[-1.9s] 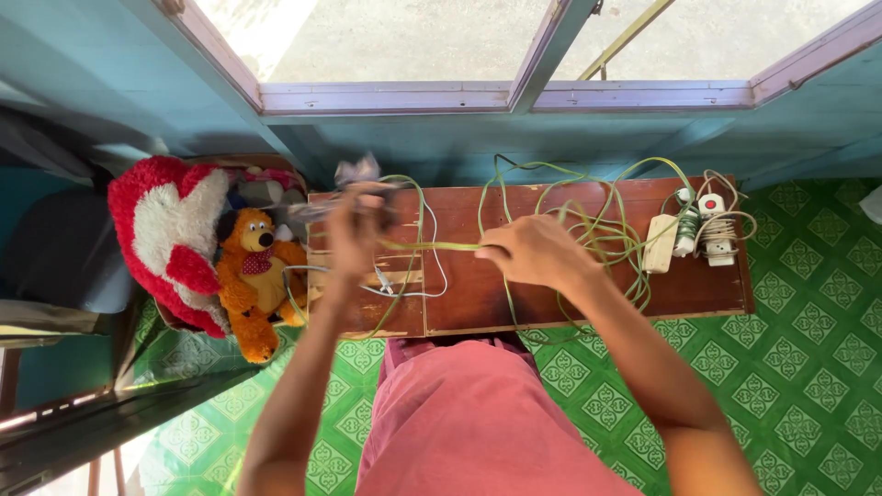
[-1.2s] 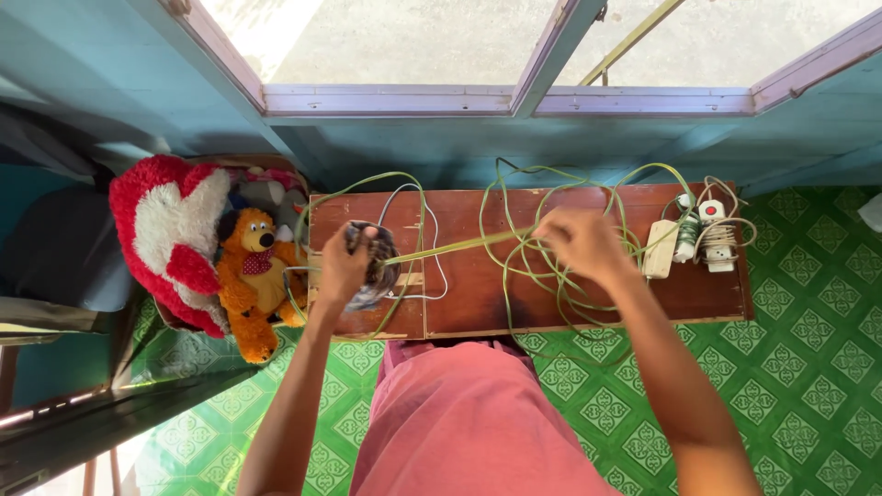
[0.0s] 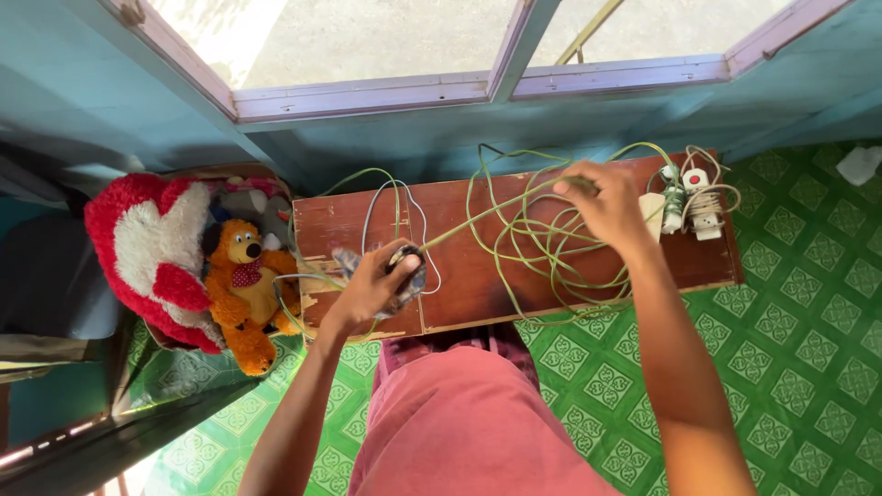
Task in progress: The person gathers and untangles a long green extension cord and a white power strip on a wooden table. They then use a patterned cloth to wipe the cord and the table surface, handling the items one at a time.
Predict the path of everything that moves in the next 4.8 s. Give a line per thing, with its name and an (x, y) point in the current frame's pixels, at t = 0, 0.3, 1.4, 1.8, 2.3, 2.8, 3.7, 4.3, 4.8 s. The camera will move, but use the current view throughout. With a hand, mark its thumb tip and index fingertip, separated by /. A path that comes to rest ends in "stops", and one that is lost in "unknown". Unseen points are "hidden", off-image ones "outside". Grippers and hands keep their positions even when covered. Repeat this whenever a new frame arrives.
dark patterned cloth: (402, 276) (391, 263) (490, 296) (452, 215) (488, 258) (470, 189) (549, 245) (454, 220) (491, 172)
long green extension cord: (524, 197) (529, 205) (609, 223) (617, 249) (586, 207) (605, 209) (598, 222) (599, 203) (651, 208)
left hand: (414, 256)/(416, 264) (360, 234)/(373, 233) (460, 257)/(463, 258) (516, 209)/(512, 200) (491, 233)/(485, 233) (451, 189)/(446, 176) (573, 199)/(557, 200) (456, 215)/(448, 216) (547, 202)/(548, 193)
right hand: (557, 183)/(562, 185) (575, 179)/(570, 182) (654, 148)/(648, 152) (595, 215)/(593, 214) (605, 199)/(600, 202) (607, 213)/(598, 202) (582, 224)/(583, 216) (630, 194)/(615, 204) (549, 227)/(553, 218)

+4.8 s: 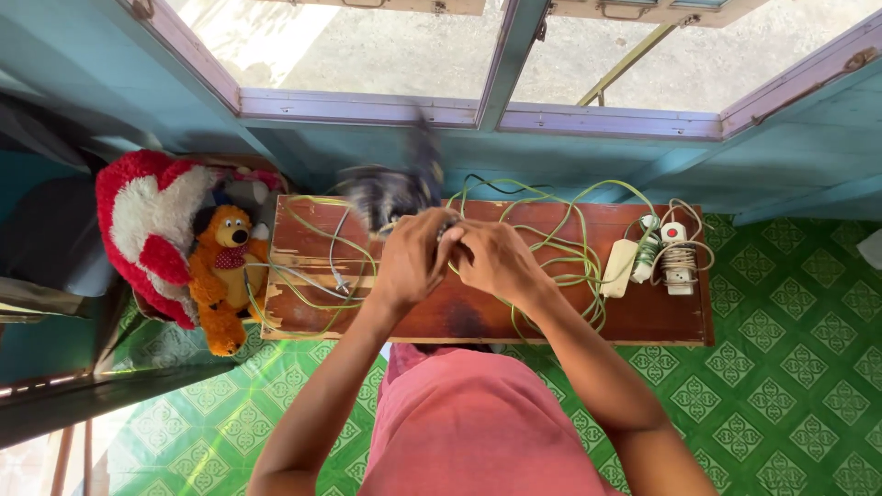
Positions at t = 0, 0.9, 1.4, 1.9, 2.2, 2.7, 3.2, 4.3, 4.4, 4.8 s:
dark patterned cloth: (390, 190) (348, 269) (373, 291) (380, 225) (431, 253) (372, 240) (424, 185) (318, 215) (322, 218) (355, 235)
long green extension cord: (544, 248) (489, 263) (491, 241) (518, 245) (529, 247) (511, 241) (522, 282) (509, 250) (485, 253) (503, 260)
left hand: (442, 226)/(445, 218) (332, 247)/(334, 259) (353, 274)/(354, 274) (431, 216)/(434, 209) (435, 213)/(430, 207) (367, 222)/(369, 220) (479, 222)/(481, 196) (295, 205)/(310, 214) (284, 201)/(304, 209) (335, 201)/(330, 183)
right hand: (449, 252)/(455, 244) (507, 263)/(515, 262) (501, 197)/(510, 199) (439, 238)/(440, 227) (463, 252)/(465, 226) (585, 195)/(580, 200) (490, 231)/(493, 228) (556, 182)/(553, 184) (494, 206)/(488, 206) (421, 222)/(415, 211)

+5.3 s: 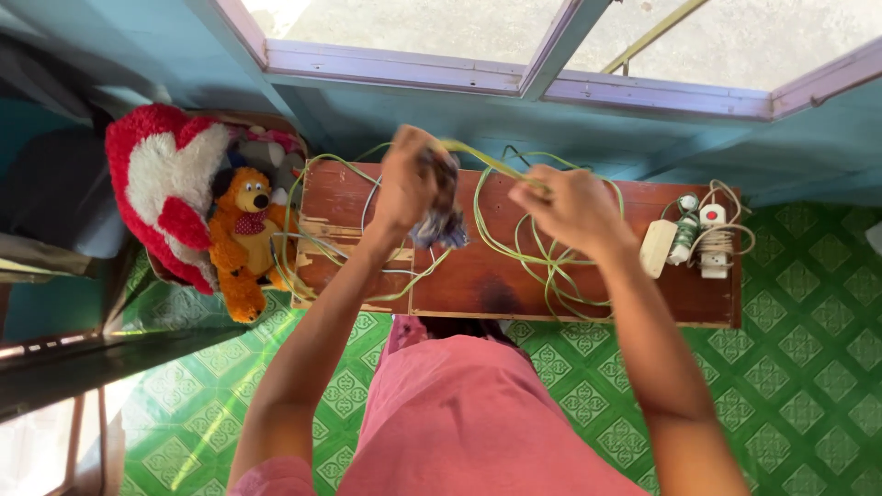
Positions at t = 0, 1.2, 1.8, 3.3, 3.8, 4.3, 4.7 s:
dark patterned cloth: (440, 200) (358, 218) (436, 247) (458, 248) (445, 195) (475, 277) (402, 178)
long green extension cord: (524, 220) (502, 248) (532, 249) (555, 222) (559, 229) (574, 190) (554, 208)
left hand: (426, 162)/(435, 152) (347, 210)/(359, 205) (435, 248)/(431, 235) (465, 236)/(460, 236) (435, 193)/(437, 198) (483, 215)/(480, 210) (396, 169)/(407, 171)
right hand: (517, 195)/(528, 189) (410, 284)/(410, 284) (434, 249)/(458, 240) (568, 228)/(577, 227) (564, 238)/(564, 234) (594, 191)/(595, 189) (581, 222)/(581, 213)

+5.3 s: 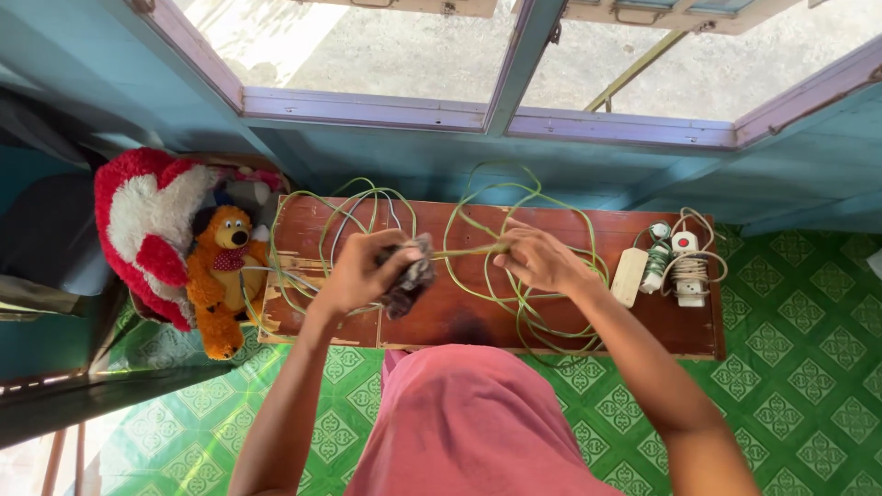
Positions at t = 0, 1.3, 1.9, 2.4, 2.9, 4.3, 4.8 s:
dark patterned cloth: (409, 273) (175, 246) (340, 247) (353, 254) (361, 266) (444, 271) (419, 265)
long green extension cord: (482, 249) (490, 229) (520, 259) (447, 214) (437, 265) (544, 258) (489, 247)
left hand: (419, 252)/(414, 258) (112, 243)/(121, 228) (311, 220)/(324, 218) (336, 225)/(333, 227) (356, 247)/(354, 247) (454, 226)/(455, 205) (426, 252)/(423, 241)
right hand: (493, 259)/(502, 253) (551, 218)/(563, 215) (536, 174)/(549, 181) (455, 211)/(455, 210) (437, 268)/(435, 265) (463, 267)/(476, 261) (519, 239)/(518, 238)

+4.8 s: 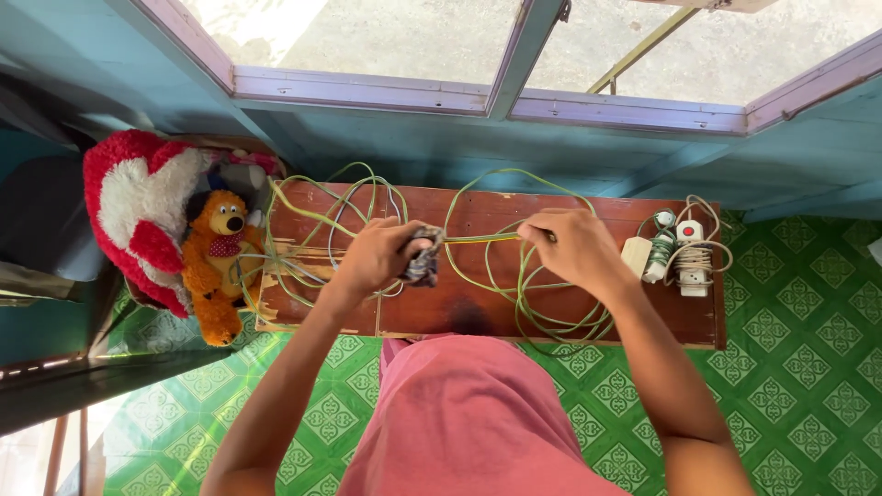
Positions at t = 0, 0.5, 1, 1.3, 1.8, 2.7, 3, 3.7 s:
dark patterned cloth: (422, 255) (362, 189) (450, 291) (387, 266) (342, 231) (371, 235) (332, 206) (249, 190)
long green extension cord: (493, 237) (493, 252) (475, 237) (481, 250) (478, 256) (488, 226) (496, 227) (493, 243)
left hand: (429, 242)/(426, 231) (339, 189)/(347, 170) (423, 230)/(429, 222) (384, 235)/(391, 237) (374, 217)/(371, 180) (308, 156)/(345, 170) (246, 138)/(276, 138) (191, 192)/(180, 187)
right hand: (525, 230)/(523, 228) (565, 256)/(592, 259) (471, 252)/(483, 244) (532, 251)/(533, 257) (501, 269)/(507, 272) (528, 247)/(537, 265) (581, 260)/(585, 279) (575, 175)/(578, 172)

